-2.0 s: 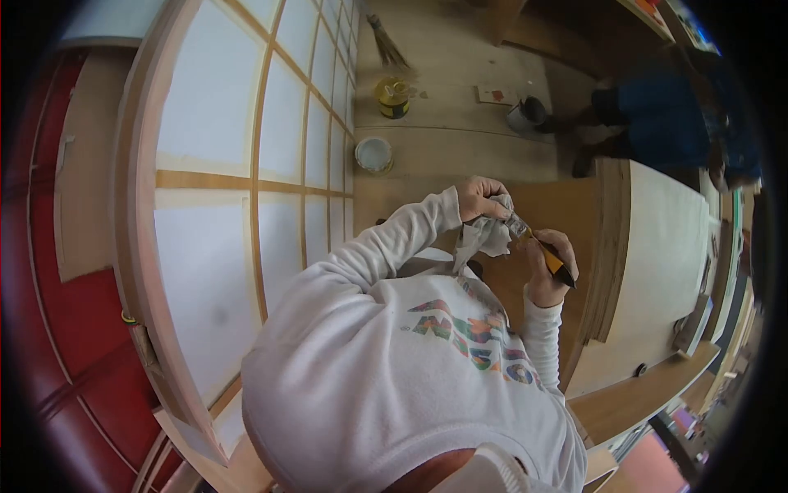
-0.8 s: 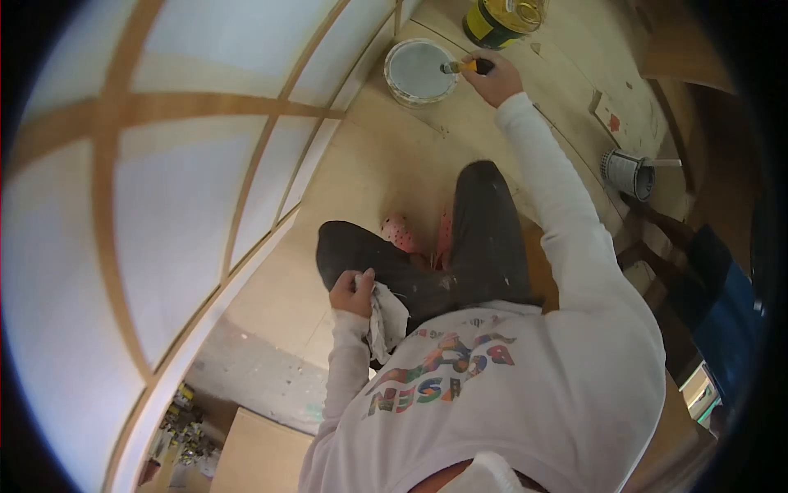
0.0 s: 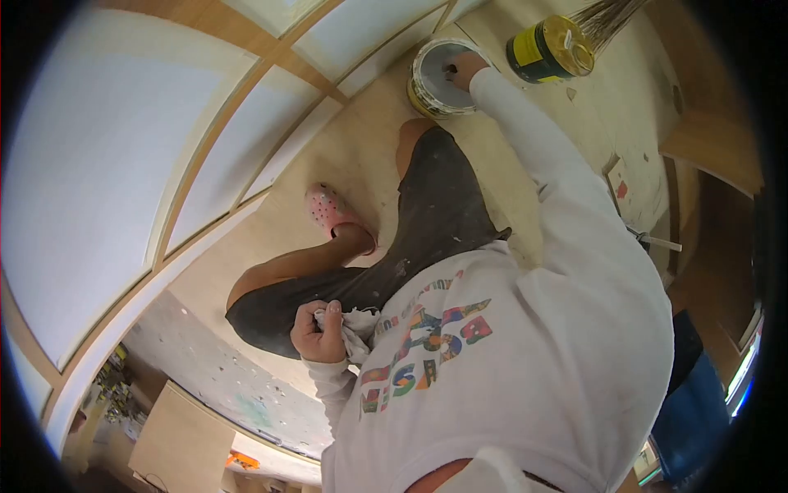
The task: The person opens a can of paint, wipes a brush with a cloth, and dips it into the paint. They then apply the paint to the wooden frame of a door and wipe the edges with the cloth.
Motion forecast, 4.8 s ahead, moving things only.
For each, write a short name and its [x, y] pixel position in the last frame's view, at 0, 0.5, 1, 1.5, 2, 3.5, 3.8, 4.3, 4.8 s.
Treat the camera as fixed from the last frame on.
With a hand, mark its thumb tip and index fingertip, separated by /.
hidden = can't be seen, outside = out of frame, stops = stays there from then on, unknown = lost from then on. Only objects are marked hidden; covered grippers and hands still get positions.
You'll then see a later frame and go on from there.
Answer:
yellow and black handled paintbrush: [451, 70] [475, 67] [552, 104] [552, 107] [483, 73] [527, 65] [529, 80] [555, 82] [518, 70]
white cloth rag: [355, 330] [406, 183] [438, 133] [473, 141] [385, 220] [408, 225] [406, 234] [411, 233] [403, 225]
open yellow and black can of white paint: [443, 80] [443, 80] [472, 73] [494, 79] [482, 76] stops
left hand: [333, 301]/[330, 307] [421, 128]/[398, 113] [457, 87]/[439, 74] [477, 91]/[458, 77] [421, 180]/[414, 156] [436, 202]/[429, 167] [434, 202]/[425, 168] [444, 199]/[431, 165] [440, 191]/[431, 160]
right hand: [448, 77]/[444, 69] [477, 67]/[475, 60] [558, 108]/[561, 104] [554, 114]/[557, 107] [484, 69]/[473, 59] [547, 66]/[541, 62] [538, 86]/[533, 82] [560, 79]/[565, 72] [517, 68]/[519, 62]

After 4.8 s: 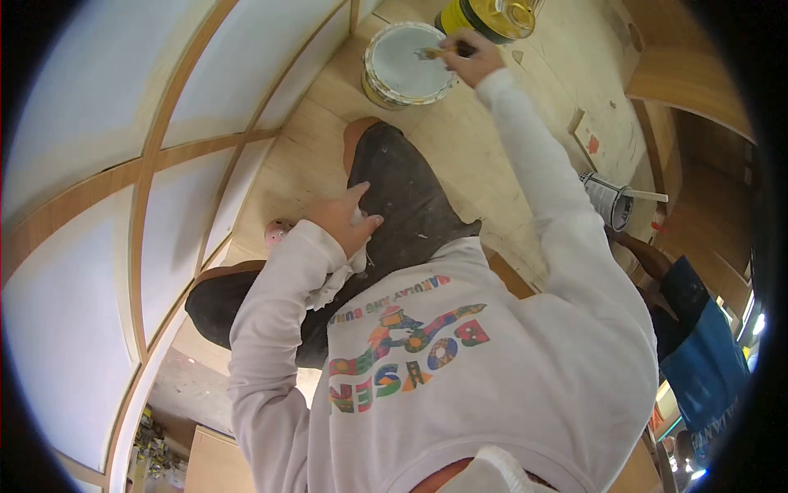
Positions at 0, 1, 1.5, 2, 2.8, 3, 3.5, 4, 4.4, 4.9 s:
yellow and black handled paintbrush: [443, 52] [472, 51] [494, 59] [500, 61] [528, 181] [536, 184] [515, 81] [451, 96] [373, 101] [373, 65]
white cloth rag: [348, 261] [381, 154] [395, 162] [335, 287] [302, 32] [287, 48] [394, 235] [346, 277] [317, 281] [314, 270]
open yellow and black can of white paint: [409, 67] [412, 66] [433, 65] stops
left hand: [377, 218]/[363, 183] [398, 113]/[375, 93] [419, 123]/[397, 100] [350, 286]/[322, 251] [361, 6]/outside [341, 23]/[337, 10] [372, 242]/[370, 226] [325, 286]/[336, 259] [300, 296]/[311, 270] [298, 287]/[307, 258]
right hand: [442, 51]/[443, 43] [490, 55]/[487, 52] [510, 60]/[503, 61] [514, 68]/[511, 62] [535, 186]/[537, 180] [541, 189]/[542, 182] [522, 75]/[524, 70] [431, 89]/[437, 82] [378, 100]/[380, 96] [364, 63]/[368, 60]

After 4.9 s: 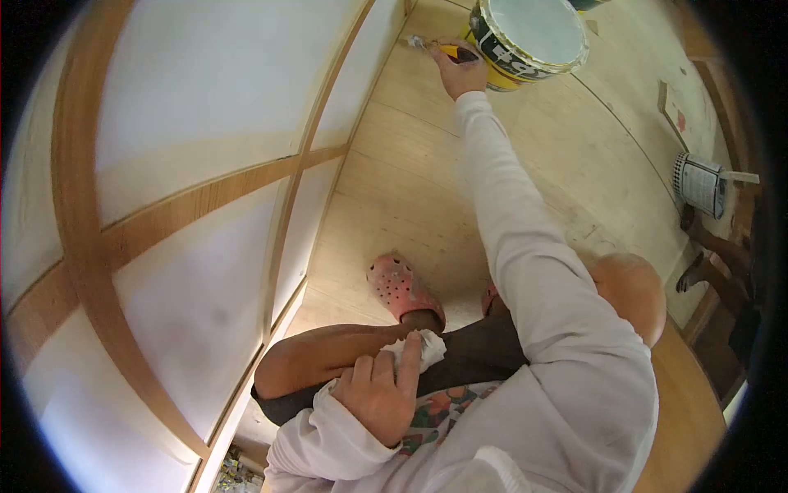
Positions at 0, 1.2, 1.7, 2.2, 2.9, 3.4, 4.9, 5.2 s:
yellow and black handled paintbrush: [443, 49] [425, 24] [431, 20] [422, 26] [405, 50] [412, 36] [401, 59] [391, 78]
white cloth rag: [422, 350] [407, 341] [407, 333] [410, 332] [424, 337] [428, 337] [433, 343] [435, 339]
left hand: [401, 375]/[412, 336] [385, 367]/[395, 330] [384, 359]/[394, 323] [389, 359]/[395, 324] [407, 365]/[410, 328] [408, 367]/[415, 329] stops
right hand: [431, 48]/[435, 45] [423, 21]/[435, 18] [419, 16]/[434, 19] [415, 24]/[426, 25] [399, 46]/[408, 40] [403, 33]/[407, 30] [392, 55]/[398, 52] [386, 80]/[388, 75]

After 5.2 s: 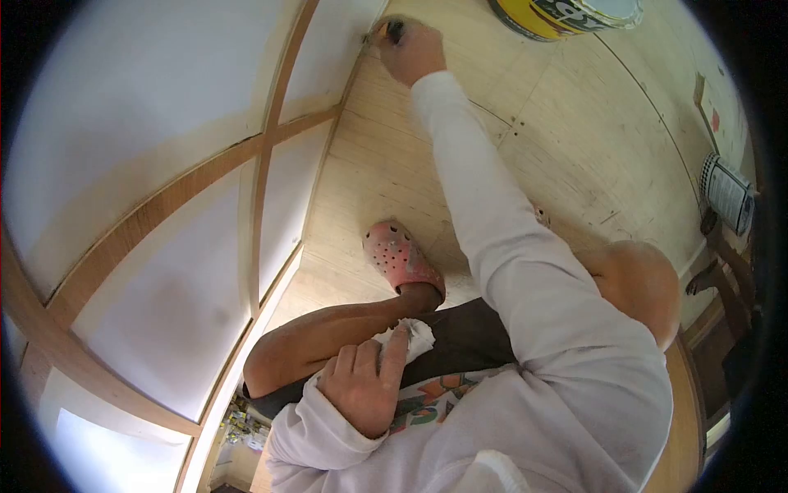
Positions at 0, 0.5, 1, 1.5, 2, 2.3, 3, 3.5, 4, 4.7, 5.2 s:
yellow and black handled paintbrush: [387, 32] [378, 58] hidden outside hidden outside hidden [681, 34] hidden [477, 48] [408, 64]
white cloth rag: [415, 338] [415, 338] [451, 330] [442, 321] [446, 331] [425, 335] [422, 345] [429, 349] [426, 360] [403, 350] [393, 349]
left hand: [386, 365]/[399, 328] [392, 364]/[404, 325] [416, 347]/[438, 318] [409, 342]/[429, 312] [415, 343]/[433, 319] [396, 354]/[412, 326] [391, 361]/[410, 337] [397, 360]/[416, 339] [397, 373]/[413, 347] [376, 369]/[392, 340] [376, 373]/[384, 339]
right hand: [380, 35]/[383, 28] [368, 58]/[372, 50] unknown

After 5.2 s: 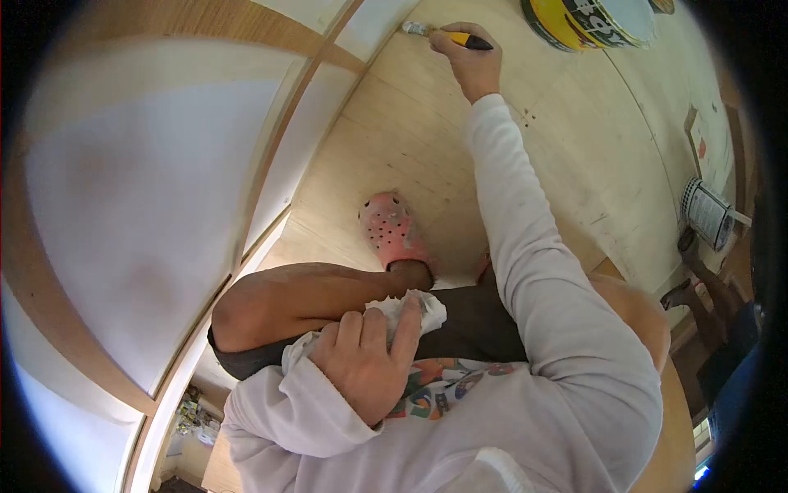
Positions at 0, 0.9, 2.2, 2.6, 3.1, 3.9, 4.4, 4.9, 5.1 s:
yellow and black handled paintbrush: [448, 36] [409, 42] [403, 50] [397, 59] [428, 20] [422, 27] [401, 44] [414, 35] [410, 38]
right hand: [437, 36]/[444, 32] [396, 39]/[404, 30] [392, 48]/[396, 42] [387, 62]/[391, 54] [421, 19]/[427, 12] [410, 23]/[419, 16] [385, 47]/[397, 42] [396, 36]/[405, 30] [397, 39]/[404, 37]

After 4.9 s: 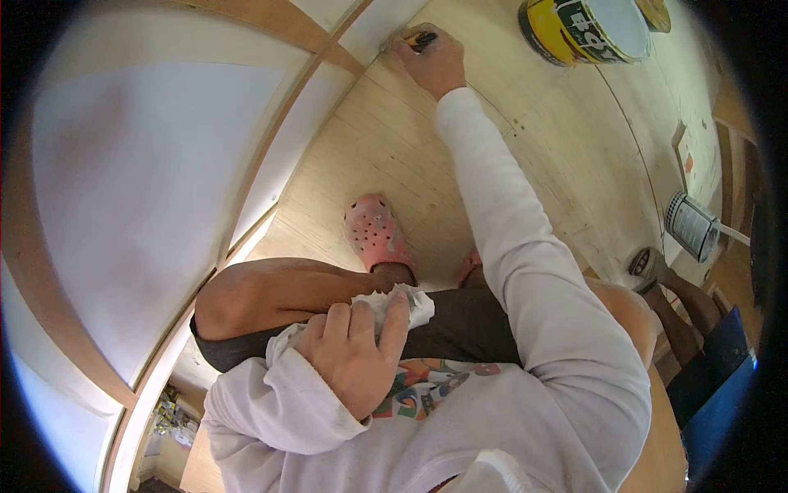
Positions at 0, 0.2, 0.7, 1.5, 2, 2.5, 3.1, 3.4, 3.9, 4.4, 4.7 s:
yellow and black handled paintbrush: [411, 42] [407, 44] [505, 32] hidden [657, 6] outside [632, 6] [624, 3] [608, 3] outside [648, 21]
white cloth rag: [408, 306] [408, 305] [481, 354] [531, 427] [547, 341] [669, 220] outside outside [478, 8] [320, 161] [350, 96]
left hand: [379, 337]/[395, 294] [380, 335]/[396, 291] [431, 375]/[467, 342] [520, 411]/[554, 412] [521, 351]/[543, 318] [664, 198]/[678, 144] outside outside outside [336, 66]/[326, 38] [337, 59]/[333, 25]
right hand: [394, 41]/[403, 36] [395, 45]/[401, 43] [490, 24]/[494, 32] unknown

